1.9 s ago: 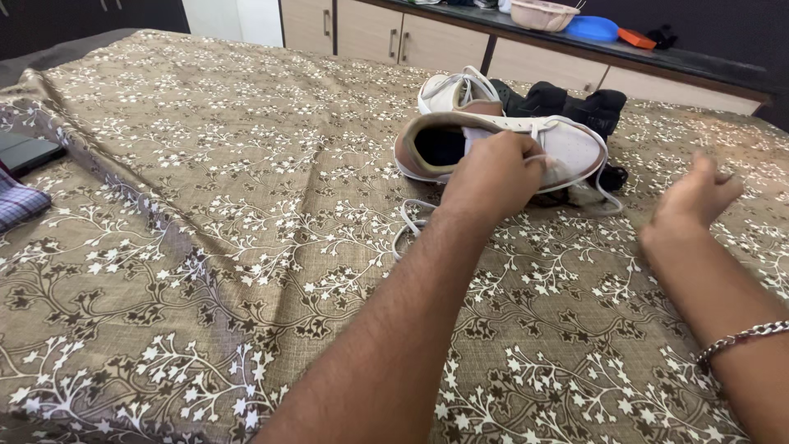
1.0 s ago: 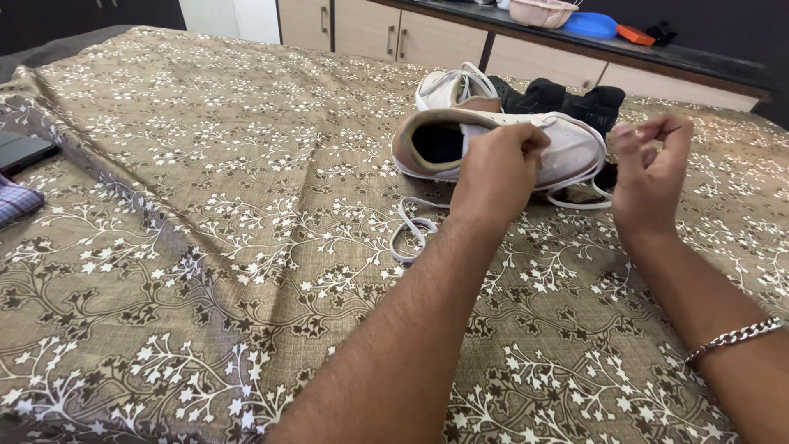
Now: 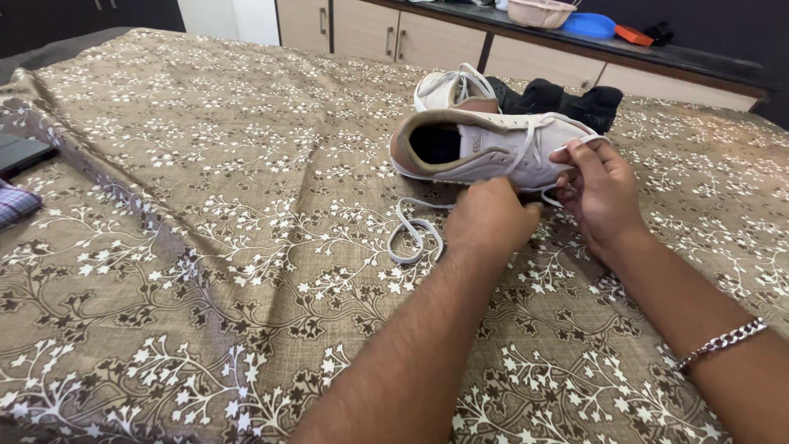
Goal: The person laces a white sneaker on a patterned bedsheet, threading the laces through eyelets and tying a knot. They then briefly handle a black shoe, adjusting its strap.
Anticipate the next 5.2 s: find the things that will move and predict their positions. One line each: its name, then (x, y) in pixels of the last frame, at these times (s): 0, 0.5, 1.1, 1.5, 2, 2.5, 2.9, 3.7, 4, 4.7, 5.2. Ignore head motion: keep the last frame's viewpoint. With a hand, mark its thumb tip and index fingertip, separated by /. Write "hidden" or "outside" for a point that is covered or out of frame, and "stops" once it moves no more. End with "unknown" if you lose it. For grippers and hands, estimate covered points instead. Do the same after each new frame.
white shoelace: (524, 158) (524, 159) (519, 154) (517, 151) (534, 132) (541, 141) (546, 146) (546, 152) (545, 149) (536, 149) (533, 162)
left hand: (542, 212)/(509, 202) (548, 220)/(499, 209) (496, 163)/(499, 170) (481, 159)/(485, 168) (428, 103)/(442, 114) (525, 161)/(530, 126) (502, 161)/(511, 139) (511, 176)/(515, 182) (512, 180)/(514, 184) (497, 174)/(514, 156) (485, 182)/(473, 151)
right hand: (577, 146)/(571, 156) (567, 151)/(560, 158) (561, 155)/(554, 163) (558, 156)/(551, 166) (568, 149)/(561, 158) (563, 152)/(562, 151) (558, 154)/(557, 149) (539, 174)/(540, 167) (533, 180)/(533, 170) (531, 183)/(543, 168) (526, 174)/(529, 180)

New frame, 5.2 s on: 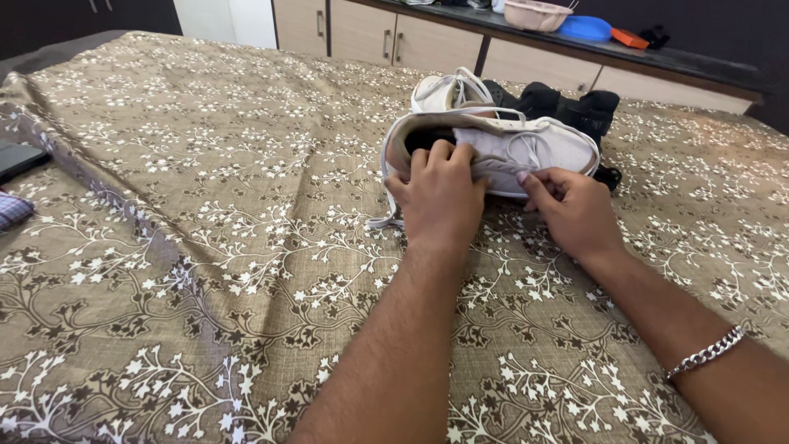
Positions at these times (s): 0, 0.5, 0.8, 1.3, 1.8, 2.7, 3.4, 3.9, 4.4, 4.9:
white shoelace: (530, 165) (529, 169) (520, 182) (520, 182) (517, 190) (515, 189) (507, 189) (508, 194) (509, 192) (515, 195)
left hand: (482, 186)/(470, 155) (458, 180)/(469, 161) (458, 180)/(466, 157) (457, 176)/(468, 163) (456, 178)/(467, 159) (460, 182)/(470, 161) stops
right hand: (523, 177)/(526, 183) (526, 188)/(525, 196) (512, 220)/(514, 229) (519, 184)/(518, 193) (497, 213)/(511, 230) (495, 219)/(509, 239) (496, 229)/(487, 226) (515, 181)/(519, 214) (514, 186)/(514, 197) (516, 189)/(514, 191)

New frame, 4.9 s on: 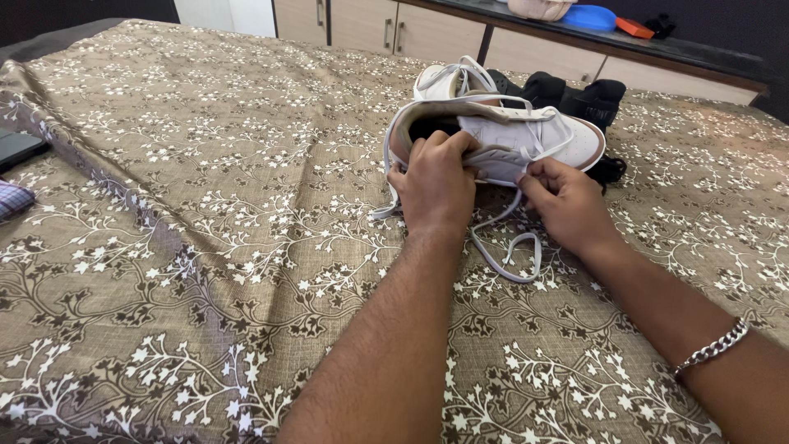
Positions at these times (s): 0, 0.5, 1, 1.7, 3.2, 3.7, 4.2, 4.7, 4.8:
white shoelace: (519, 185) (516, 193) (520, 193) (515, 190) (541, 170) (517, 127) (544, 159) (555, 184) (554, 186)
left hand: (467, 169)/(474, 148) (469, 170)/(474, 149) (465, 170)/(474, 148) (467, 176)/(474, 148) (415, 123)/(398, 126) (508, 134)/(499, 139) (541, 171)/(528, 173) (544, 180)/(542, 169) (542, 179)/(540, 164)
right hand: (520, 179)/(519, 182) (504, 211)/(508, 230) (518, 179)/(515, 188) (522, 179)/(502, 186) (646, 137)/(678, 133) (511, 203)/(506, 176) (694, 121)/(673, 114) (668, 147)/(708, 155) (653, 129)/(693, 124)

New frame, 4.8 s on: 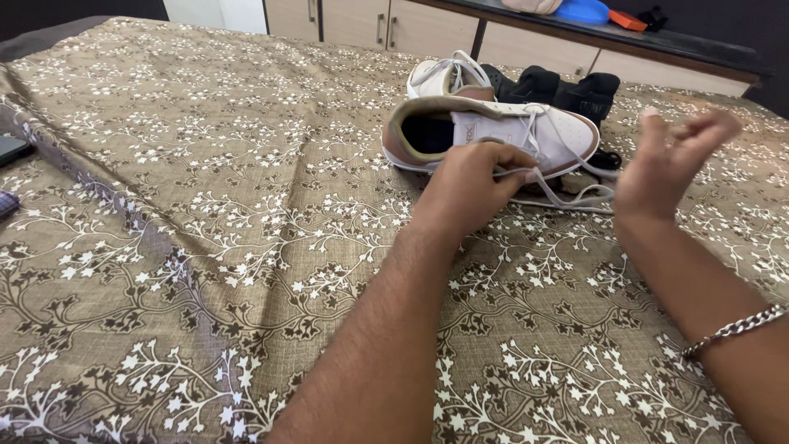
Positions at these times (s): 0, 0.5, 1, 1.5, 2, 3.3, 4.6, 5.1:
white shoelace: (547, 180) (526, 148) (537, 163) (548, 174) (527, 158) (535, 159) (527, 156) (524, 148)
left hand: (535, 174)/(533, 158) (509, 136)/(512, 122) (518, 158)/(493, 103) (515, 147)/(487, 147) (504, 161)/(489, 161) (510, 173)/(500, 167) (504, 162)/(481, 161) (502, 162)/(472, 142)
right hand: (646, 121)/(686, 115) (525, 154)/(490, 176) (578, 127)/(553, 132) (574, 127)/(566, 121) (530, 157)/(526, 148) (522, 170)/(522, 157) (517, 173)/(518, 164) (520, 178)/(531, 152)

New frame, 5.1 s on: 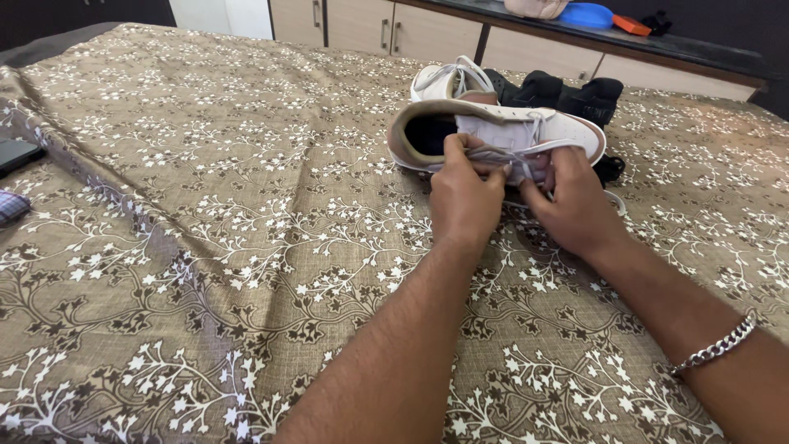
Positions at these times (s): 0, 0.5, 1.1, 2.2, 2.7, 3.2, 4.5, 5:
white shoelace: (528, 155) (531, 152) (523, 158) (512, 169) (493, 184) (502, 180) (491, 187) (498, 178)
left hand: (506, 168)/(477, 149) (511, 166)/(495, 148) (511, 183)/(474, 133) (450, 173)/(424, 160) (445, 169)/(422, 161) (451, 170)/(429, 166) stops
right hand: (524, 185)/(535, 159) (510, 203)/(513, 192) (512, 198)/(515, 177) (504, 186)/(504, 185) (472, 224)/(474, 224) (503, 177)/(502, 185) (473, 234)/(475, 233) (505, 168)/(503, 194)

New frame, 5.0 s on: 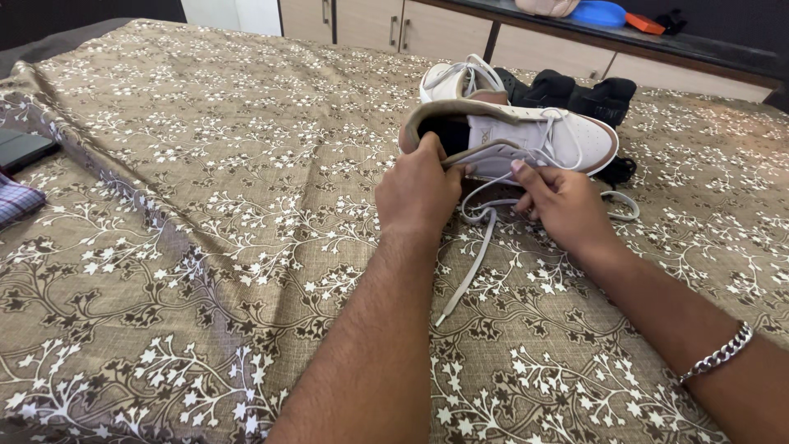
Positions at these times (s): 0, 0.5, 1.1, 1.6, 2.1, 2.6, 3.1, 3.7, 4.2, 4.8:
white shoelace: (509, 176) (506, 177) (504, 177) (504, 177) (507, 178) (508, 185) (519, 170) (522, 165) stops
left hand: (464, 168)/(439, 163) (463, 168)/(440, 163) (463, 168)/(440, 164) (463, 168)/(439, 166) (461, 167)/(438, 164) (462, 171)/(438, 165) (475, 152)/(444, 150) (476, 145)/(463, 145) (480, 147)/(469, 112) (526, 118)/(533, 82)
right hand: (517, 167)/(513, 193) (500, 195)/(495, 202) (517, 163)/(512, 187) (499, 184)/(497, 195) (523, 184)/(503, 178) (508, 215)/(499, 204) (572, 150)/(562, 131) (543, 166)/(548, 164) (558, 154)/(559, 147) (555, 128)/(551, 126)

